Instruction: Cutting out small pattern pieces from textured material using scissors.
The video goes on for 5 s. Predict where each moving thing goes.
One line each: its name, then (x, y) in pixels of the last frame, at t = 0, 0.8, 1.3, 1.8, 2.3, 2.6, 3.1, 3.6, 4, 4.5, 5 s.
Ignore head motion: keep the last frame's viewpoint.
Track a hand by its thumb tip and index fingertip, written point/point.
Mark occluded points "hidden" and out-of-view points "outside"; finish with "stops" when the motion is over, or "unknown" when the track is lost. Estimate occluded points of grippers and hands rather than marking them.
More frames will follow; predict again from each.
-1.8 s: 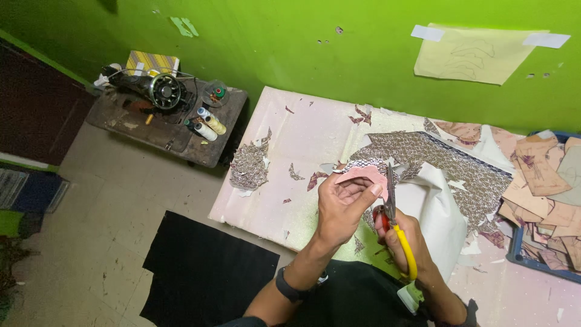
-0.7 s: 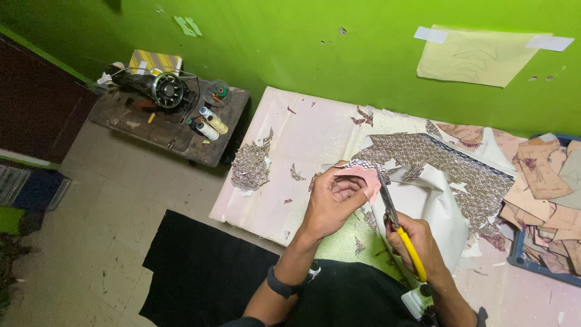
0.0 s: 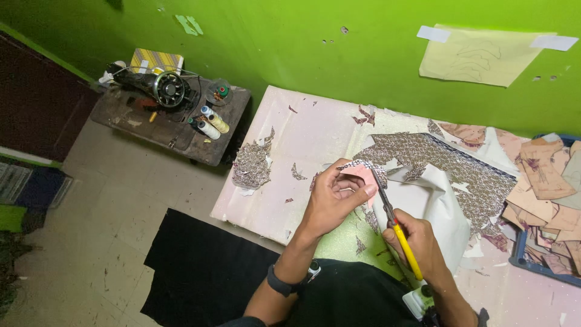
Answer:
small pink paper template: (362, 174) (375, 184) (376, 184) (369, 180) (366, 179) (362, 179) (364, 180) (362, 180) (365, 182) (369, 182) (373, 181)
small patterned fabric cutout: (361, 164) (368, 173) (369, 173) (365, 168) (365, 167) (363, 167) (366, 170) (366, 172) (370, 176) (374, 177) (377, 178)
left hand: (372, 189)/(368, 173) (378, 187)/(375, 181) (378, 187)/(376, 184) (373, 187)/(374, 179) (369, 186)/(370, 178) (364, 182)/(366, 177) (368, 190)/(368, 189) (363, 182)/(362, 181) (366, 185)/(365, 182) (370, 188)/(364, 177) (372, 187)/(371, 173)
right hand: (381, 228)/(390, 231) (388, 232)/(387, 231) (388, 231)/(388, 233) (384, 229)/(390, 237) (393, 228)/(394, 240) (391, 235)/(389, 235) (389, 238)/(389, 239) (383, 238)/(395, 240) (383, 238)/(394, 238) (385, 237)/(395, 237) (388, 234)/(386, 229)

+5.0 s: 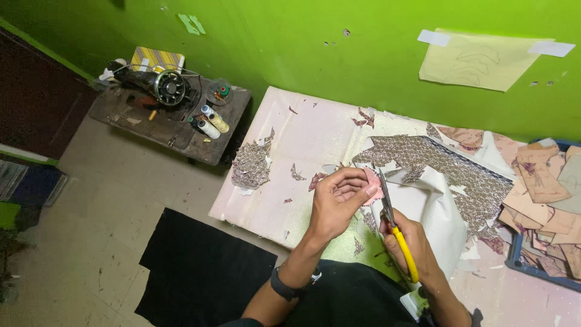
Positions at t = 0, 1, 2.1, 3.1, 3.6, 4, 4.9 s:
scissors with red and yellow handles: (392, 223) (389, 226) (354, 226) (361, 234) (361, 234) (361, 234) (350, 223)
small pink paper template: (373, 183) (370, 189) (303, 224) (247, 216) (243, 186) (244, 176) (269, 194)
small patterned fabric cutout: (377, 181) (373, 186) (304, 220) (251, 205) (238, 174) (234, 160) hidden
left hand: (373, 189)/(371, 176) (369, 198)/(361, 178) (302, 225)/(304, 220) (249, 212)/(250, 211) (242, 178)/(243, 176) (236, 160)/(238, 158) (263, 187)/(267, 187)
right hand: (387, 236)/(385, 232) (388, 237)/(381, 238) (353, 236)/(369, 232) (251, 209)/(256, 207) (248, 178)/(254, 180) (252, 171)/(257, 172) (330, 228)/(336, 225)

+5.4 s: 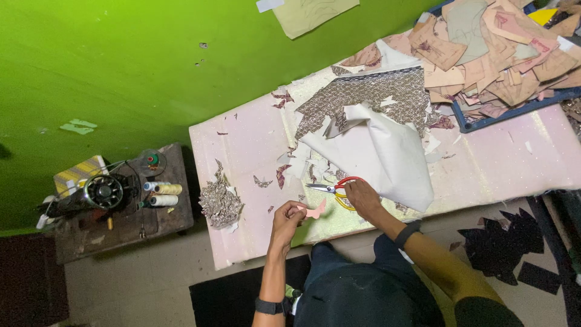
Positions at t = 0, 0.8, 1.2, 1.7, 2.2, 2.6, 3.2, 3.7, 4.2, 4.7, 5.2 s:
scissors with red and yellow handles: (338, 190) (376, 161) (394, 158) (389, 146) (389, 145) (386, 149) (400, 159) (391, 158) (393, 152) (409, 142) (388, 163)
small pink paper template: (314, 212) (346, 165) (366, 170) (365, 161) (366, 147) (379, 155) (400, 166) (391, 160) (393, 150) (399, 147) (385, 173)
patterned fabric sheet with white backing: (377, 153) (377, 153) (377, 153) (350, 143) (337, 91) (347, 115) (341, 148) (346, 150) (336, 145) (329, 130) (324, 160)
left hand: (305, 212)/(307, 208) (335, 170)/(334, 166) (352, 171)/(353, 168) (310, 107)/(322, 116) (324, 98)/(316, 80) (295, 118)/(289, 109) (282, 150)/(283, 160) (317, 124)/(307, 120) (314, 103)/(313, 101) (323, 135)/(328, 134) (298, 190)/(298, 187)
right hand: (354, 194)/(351, 187) (369, 180)/(376, 168) (369, 172)/(378, 165) (369, 159)/(374, 150) (369, 152)/(375, 144) (381, 158)/(390, 149) (391, 172)/(397, 165) (383, 167)/(387, 157) (385, 159)/(387, 149) (387, 154)/(392, 143) (377, 183)/(378, 168)

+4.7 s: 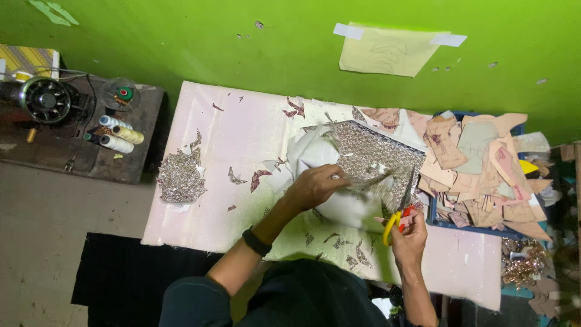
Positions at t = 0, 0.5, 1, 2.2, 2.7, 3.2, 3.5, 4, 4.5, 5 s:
scissors with red and yellow handles: (402, 211) (374, 225) (366, 229) (364, 221) (357, 218) (349, 209) (335, 201) (375, 188) (399, 179) (470, 150)
small pink paper template: (403, 222) (379, 238) (372, 243) (372, 233) (366, 231) (363, 222) (361, 215) (357, 203) (389, 190) (428, 175)
patterned fabric sheet with white backing: (345, 173) (324, 197) (322, 199) (318, 197) (316, 197) (314, 197) (312, 203) (332, 209) (348, 198) (364, 154)
left hand: (344, 182)/(348, 183) (289, 220)/(291, 216) (280, 222)/(266, 220) (263, 205)/(270, 209) (292, 196)/(286, 178) (291, 209)/(291, 186) (292, 199)/(290, 193) (316, 191)/(312, 189) (297, 185)/(306, 168) (293, 131)/(294, 126)
right hand: (388, 222)/(398, 214) (367, 244)/(374, 231) (360, 250)/(368, 237) (361, 242)/(369, 230) (355, 240)/(364, 228) (340, 225)/(353, 220) (329, 218)/(345, 212) (350, 202)/(376, 193) (384, 190)/(398, 183) (440, 152)/(458, 149)

